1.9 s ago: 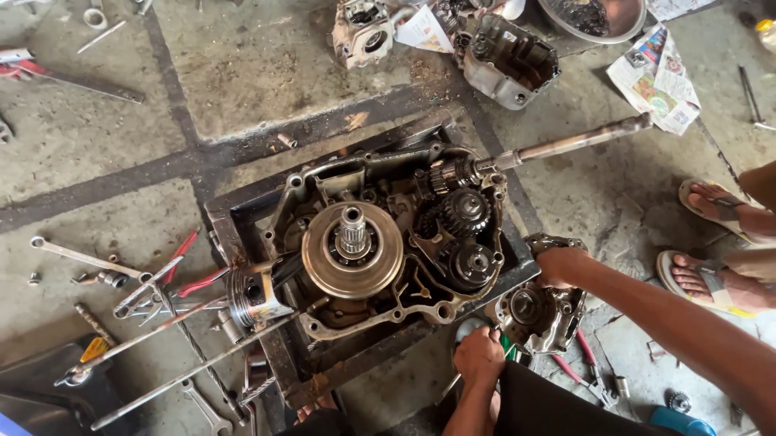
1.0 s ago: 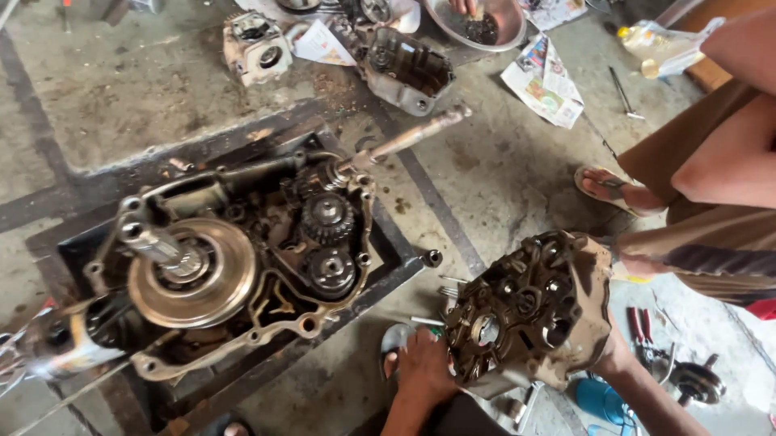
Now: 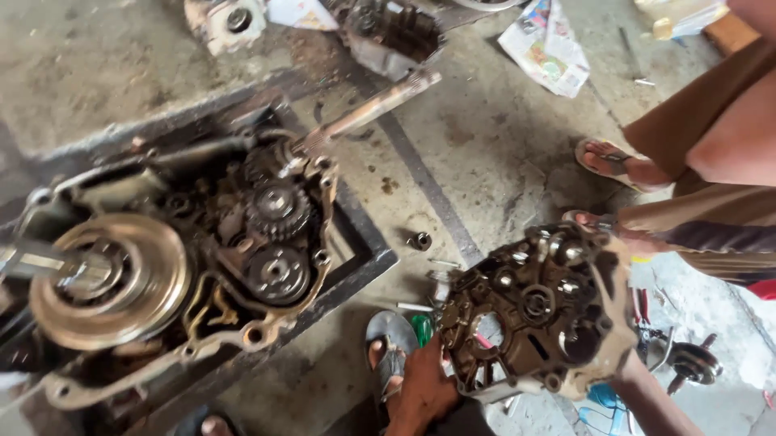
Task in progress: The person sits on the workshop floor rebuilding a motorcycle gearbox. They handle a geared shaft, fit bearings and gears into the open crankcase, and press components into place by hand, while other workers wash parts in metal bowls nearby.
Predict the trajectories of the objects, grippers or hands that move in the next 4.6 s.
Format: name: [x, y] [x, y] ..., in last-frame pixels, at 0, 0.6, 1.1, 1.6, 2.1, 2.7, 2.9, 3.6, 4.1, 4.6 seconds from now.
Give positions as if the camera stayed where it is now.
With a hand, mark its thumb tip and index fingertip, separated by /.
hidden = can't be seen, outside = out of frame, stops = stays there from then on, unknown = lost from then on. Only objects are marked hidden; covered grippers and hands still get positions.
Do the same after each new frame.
crankcase half: [533, 315] [522, 288] [434, 287] [442, 285] [438, 284] [447, 293] [443, 293] [445, 294] [447, 290] [459, 278]
short-handled hammer: hidden hidden hidden hidden [486, 347] [510, 303] [503, 291] [505, 293] [495, 290] [563, 337]
left hand: [461, 369]/[445, 331] [430, 352]/[418, 320] [385, 359]/[363, 340] [396, 360]/[373, 339] [396, 361]/[373, 341] [405, 365]/[384, 347] [398, 368]/[383, 350] [405, 365]/[388, 349] [405, 364]/[387, 350] [406, 354]/[388, 334]
right hand: [562, 333]/[544, 294] [516, 280]/[526, 246] [497, 380]/[528, 384] [454, 375]/[467, 364] [465, 359]/[470, 357] [493, 334]/[502, 321] [489, 325]/[499, 310] [490, 325]/[498, 309] [486, 324]/[497, 310] [541, 360]/[542, 358]

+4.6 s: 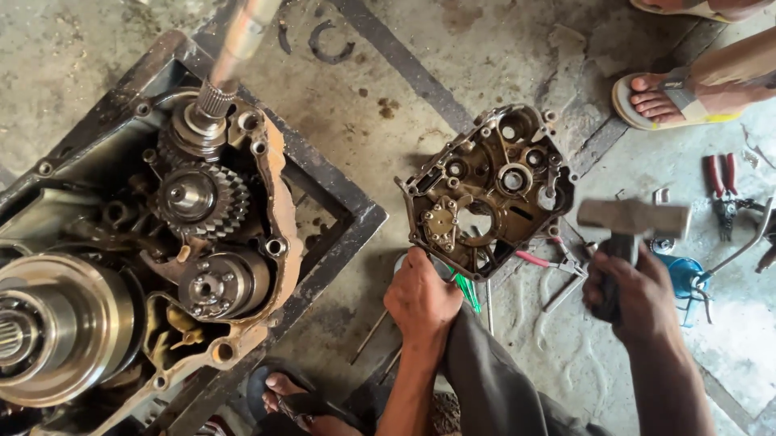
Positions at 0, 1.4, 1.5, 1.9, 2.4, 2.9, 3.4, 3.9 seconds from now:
crankcase half: [489, 193] [487, 154] [489, 156] [470, 154] stops
short-handled hammer: [629, 230] [537, 311] [537, 311] hidden hidden hidden hidden hidden
geared transmission shaft: hidden [556, 278] [564, 283] [633, 80] outside [76, 307] outside [86, 289]
left hand: [448, 279]/[425, 264] [454, 218]/[433, 193] [452, 219]/[441, 200] [552, 223]/[498, 138] outside [35, 430]/[225, 261] outside/[71, 233] [38, 321]/[97, 181]
right hand: [603, 259]/[604, 257] [575, 288]/[582, 291] [603, 297]/[604, 299] [683, 120]/[660, 99] unknown

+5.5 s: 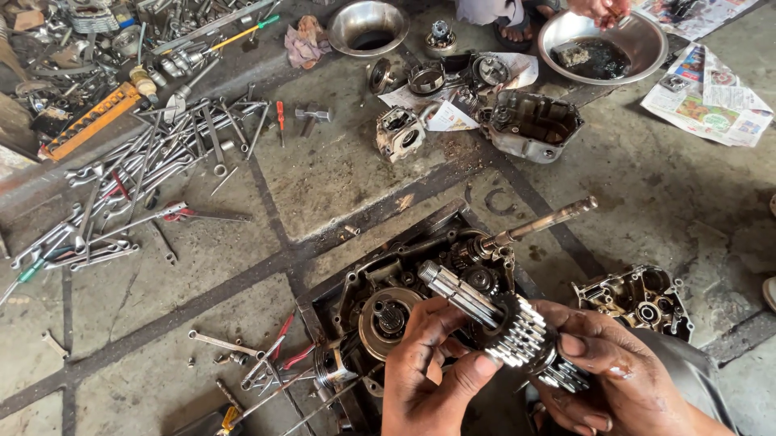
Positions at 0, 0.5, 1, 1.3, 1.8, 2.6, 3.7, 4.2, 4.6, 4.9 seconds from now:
geared transmission shaft: [509, 328] [500, 325] [491, 325] [491, 329] [490, 338] [507, 340] [495, 311] [490, 300] [502, 296] [479, 324]
left hand: [490, 348]/[482, 311] [484, 343]/[486, 305] [480, 350]/[476, 304] [481, 352]/[476, 304] [482, 352]/[467, 299] [498, 370]/[447, 279] [364, 382]/[332, 326] unknown
right hand: [571, 343]/[508, 315] [554, 359]/[515, 317] [528, 375]/[513, 308] [528, 382]/[516, 307] [525, 391]/[513, 309] [539, 382]/[541, 309] [520, 348]/[523, 286] [514, 340]/[522, 282] [519, 340]/[533, 279] [514, 364]/[518, 301]

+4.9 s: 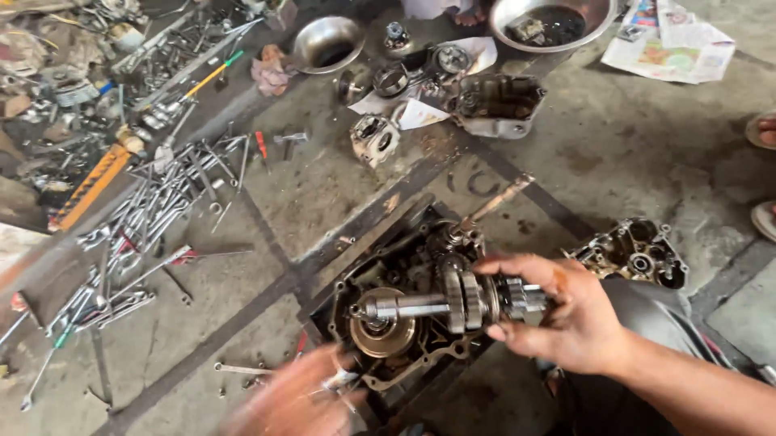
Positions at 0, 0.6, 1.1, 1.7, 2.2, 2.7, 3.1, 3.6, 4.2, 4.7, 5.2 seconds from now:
geared transmission shaft: [456, 303] [456, 353] [453, 357] [465, 361] [459, 370] [471, 374] [471, 380] [475, 378] [477, 376] [480, 372] [481, 367]
left hand: [368, 364]/[329, 338] [468, 379]/[437, 330] [461, 387]/[431, 327] [469, 394]/[427, 330] [482, 396]/[444, 335] [482, 405]/[432, 327] [479, 410]/[440, 346] [483, 411]/[446, 348] [484, 407]/[447, 334] [490, 406]/[448, 333] [492, 410]/[441, 331]
right hand: [494, 332]/[487, 275] [498, 371]/[471, 313] [499, 379]/[466, 316] [506, 382]/[479, 320] [502, 385]/[464, 319] [517, 398]/[481, 324] [517, 397]/[483, 329] [519, 400]/[485, 332] [523, 405]/[497, 334] [527, 402]/[502, 333] [533, 393]/[516, 321]

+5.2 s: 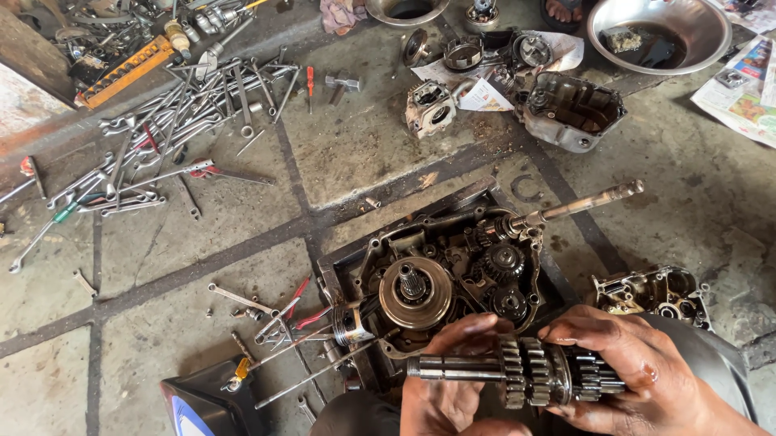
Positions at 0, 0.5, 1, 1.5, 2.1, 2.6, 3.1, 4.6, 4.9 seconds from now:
left hand: [521, 419]/[480, 324] [517, 398]/[480, 325] [512, 413]/[478, 324] [503, 398]/[475, 330] [502, 392]/[475, 325] [509, 397]/[470, 308] [507, 403]/[473, 311] [518, 402]/[474, 303] [544, 415]/[505, 329]

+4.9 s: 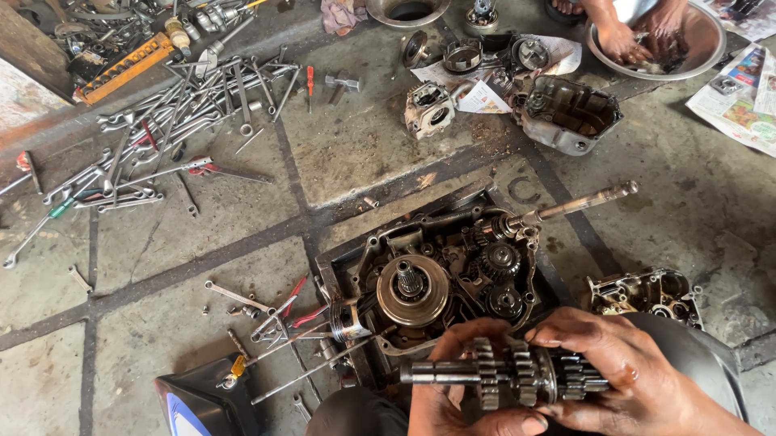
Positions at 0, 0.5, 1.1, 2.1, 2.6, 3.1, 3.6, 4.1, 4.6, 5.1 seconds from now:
geared transmission shaft: [506, 373] [477, 366] [482, 367] [477, 369] stops
left hand: [537, 410]/[499, 326] [508, 395]/[474, 330] [506, 397]/[467, 326] [509, 398]/[472, 329] [510, 398]/[472, 329] [512, 403]/[474, 332] stops
right hand: [551, 416]/[553, 340] [568, 387]/[532, 325] [548, 393]/[540, 334] [595, 372]/[545, 315] [624, 381]/[573, 314] [652, 368]/[579, 300] [657, 358]/[574, 293] [634, 360]/[554, 298] [636, 361]/[557, 298] [646, 368]/[559, 305]

